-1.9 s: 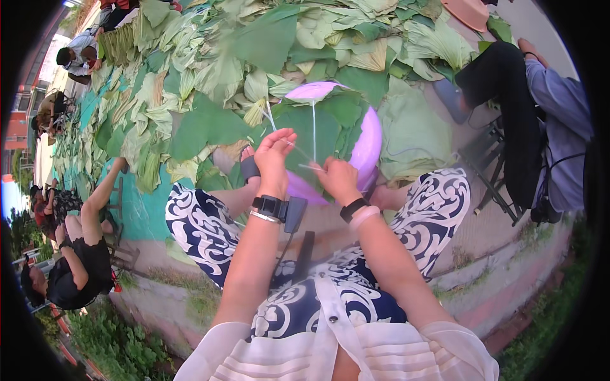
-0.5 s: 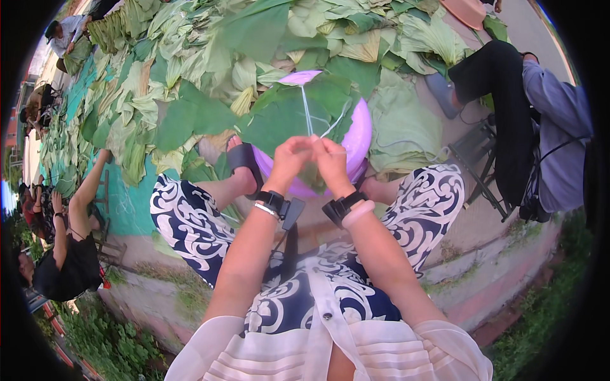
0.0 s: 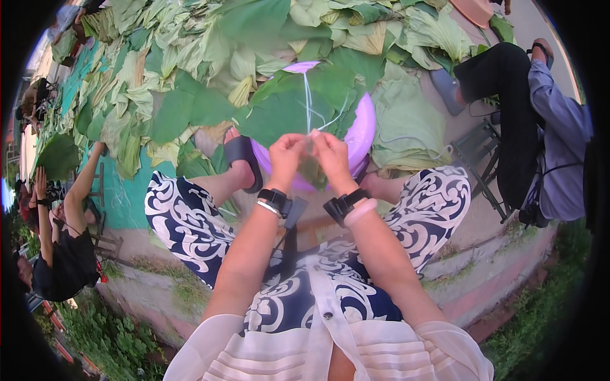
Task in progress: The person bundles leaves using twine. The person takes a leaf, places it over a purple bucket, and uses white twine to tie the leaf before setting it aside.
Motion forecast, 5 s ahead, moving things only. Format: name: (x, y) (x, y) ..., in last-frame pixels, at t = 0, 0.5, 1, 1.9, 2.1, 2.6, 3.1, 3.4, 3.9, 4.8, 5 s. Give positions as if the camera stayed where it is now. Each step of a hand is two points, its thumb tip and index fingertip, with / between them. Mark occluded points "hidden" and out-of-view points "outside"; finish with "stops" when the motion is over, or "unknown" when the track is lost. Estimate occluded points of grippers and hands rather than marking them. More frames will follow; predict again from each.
white twine piece: (310, 124) (301, 135) (304, 125) (304, 131) stops
left hand: (303, 139)/(304, 137) (288, 137)/(290, 136) (304, 149)/(305, 143) (300, 140)/(307, 146) (296, 139)/(305, 145) (288, 136)/(299, 145) (293, 141)/(303, 148) (291, 139)/(302, 146) (288, 138)/(300, 141) (299, 148)/(299, 141) (300, 148)/(301, 141)
right hand: (315, 131)/(309, 140) (324, 134)/(318, 147) (328, 110)/(308, 127) (309, 126)/(305, 127) (309, 138)/(310, 131) (309, 148)/(308, 134) (308, 145)/(305, 135) (312, 142)/(312, 144) (310, 159)/(314, 160) (321, 150)/(320, 144) (317, 134)/(310, 126)

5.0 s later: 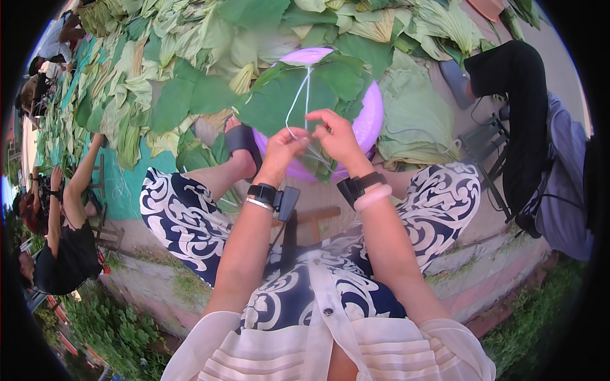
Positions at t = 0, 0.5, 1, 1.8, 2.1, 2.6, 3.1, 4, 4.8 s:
white twine piece: (305, 119) (309, 118) (310, 117) (311, 118) (311, 118) (310, 116) (308, 116) (302, 131) (299, 132)
left hand: (305, 138)/(305, 131) (303, 134)/(303, 129) (302, 135)/(302, 130) (301, 135)/(302, 129) (299, 134)/(300, 129) (300, 133)/(300, 130) (300, 131)/(297, 130) (292, 136)/(291, 141) (291, 146)/(291, 145)
right hand: (323, 124)/(315, 115) (311, 135)/(309, 130) (308, 138)/(306, 132) (308, 135)/(309, 134) (306, 135)/(308, 133) (307, 138)/(311, 135) (309, 131)/(306, 131) (317, 124)/(321, 121) (302, 145)/(301, 148)

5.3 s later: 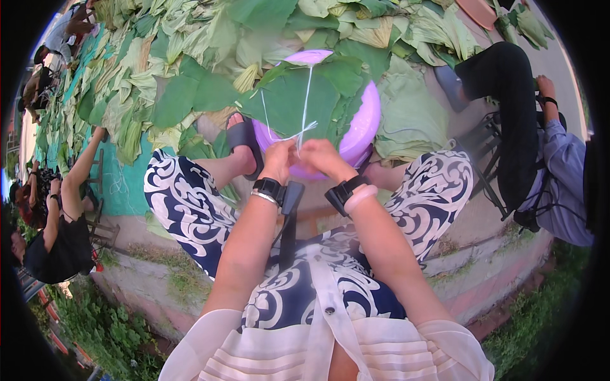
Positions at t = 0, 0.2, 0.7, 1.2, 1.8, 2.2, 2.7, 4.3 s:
stack of green leaves: (303, 100) (303, 100) (300, 109) (294, 102) (287, 98) (189, 69) (102, 183) (209, 181)
white twine piece: (301, 131) (306, 133) (311, 143) (301, 127) (298, 117) (205, 77) (116, 194) (217, 192)
left hand: (294, 135)/(295, 138) (293, 132)/(294, 134) (283, 125)/(284, 128) (277, 127)/(278, 131) (280, 120)/(280, 116) (176, 90)/(174, 85) (108, 213)/(107, 205) (218, 209)/(221, 206)
right hand: (298, 149)/(299, 152) (306, 155)/(307, 159) (321, 160)/(320, 165) (332, 132)/(330, 134) (330, 130)/(329, 133) (330, 124)/(327, 126) (328, 127)/(328, 130) (337, 148)/(338, 152)

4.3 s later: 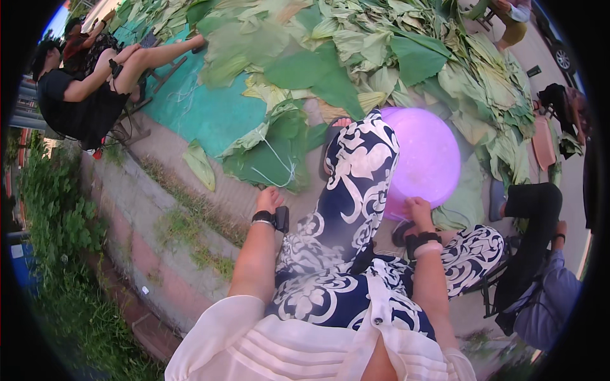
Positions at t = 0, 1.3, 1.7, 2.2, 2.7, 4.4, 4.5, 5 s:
left hand: (274, 182)/(275, 181) (364, 84)/(360, 62) (363, 79)/(354, 64) (353, 78)/(340, 62) (369, 89)/(363, 78) (354, 100)/(348, 93) (361, 100)/(355, 93) (362, 100)/(356, 94)
right hand: (408, 195)/(405, 199) (451, 280)/(446, 279) (391, 283)/(387, 284) (392, 270)/(392, 268) (374, 275)/(373, 275) (471, 236)/(466, 233) (474, 240)/(469, 236) (516, 248)/(512, 243)

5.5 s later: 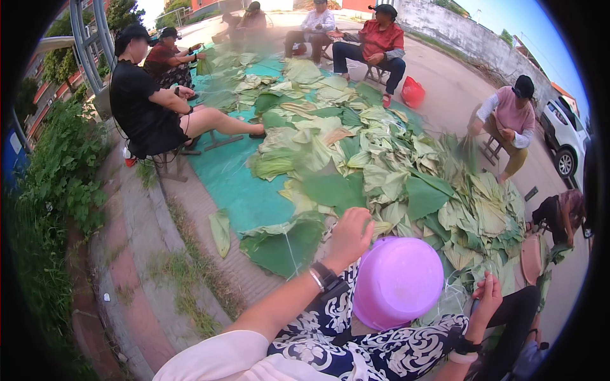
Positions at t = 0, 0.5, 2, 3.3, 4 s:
white twine piece: (472, 300) (452, 291) (395, 299) (409, 277) (413, 270)
left hand: (372, 222)/(369, 215) (372, 225)/(369, 218) (389, 235)/(395, 237) (366, 275)/(367, 280) (376, 296)/(372, 302)
right hand: (491, 275)/(486, 271) (467, 281)/(461, 279) (408, 330)/(407, 326) (476, 273)/(474, 271) (436, 329)/(431, 327)

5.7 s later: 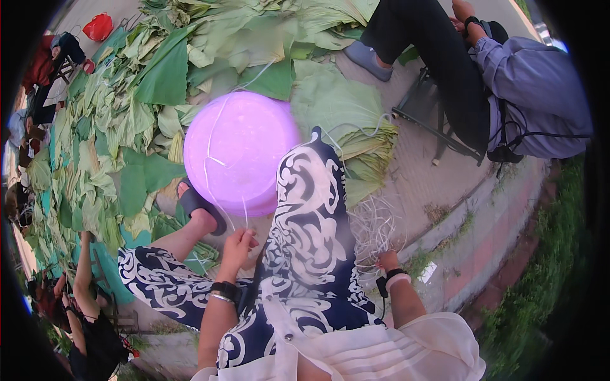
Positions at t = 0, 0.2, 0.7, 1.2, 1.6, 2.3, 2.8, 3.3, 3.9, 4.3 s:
white twine piece: (209, 157) (201, 162) (199, 160) (209, 163) (210, 159) (239, 160) (224, 161) stops
large pale green leaf: (335, 100) (335, 100) (335, 100) (335, 100) (335, 100) (316, 110) (298, 100) (283, 110) (212, 1) (175, 17)
left hand: (246, 230)/(251, 234) (246, 231)/(250, 234) (240, 236)/(237, 229) (203, 201)/(190, 196) (204, 196)/(197, 191) (236, 196)/(233, 196) (155, 200)/(158, 196) (109, 214)/(112, 208) (119, 200)/(126, 197) (120, 202)/(127, 199)
right hand: (374, 252)/(374, 256) (370, 261)/(372, 259) (374, 151)/(376, 147) (389, 129)/(388, 135) (393, 116)/(390, 119) (392, 110)/(390, 112) (370, 100)/(370, 101) (379, 75)/(373, 70) outside outside

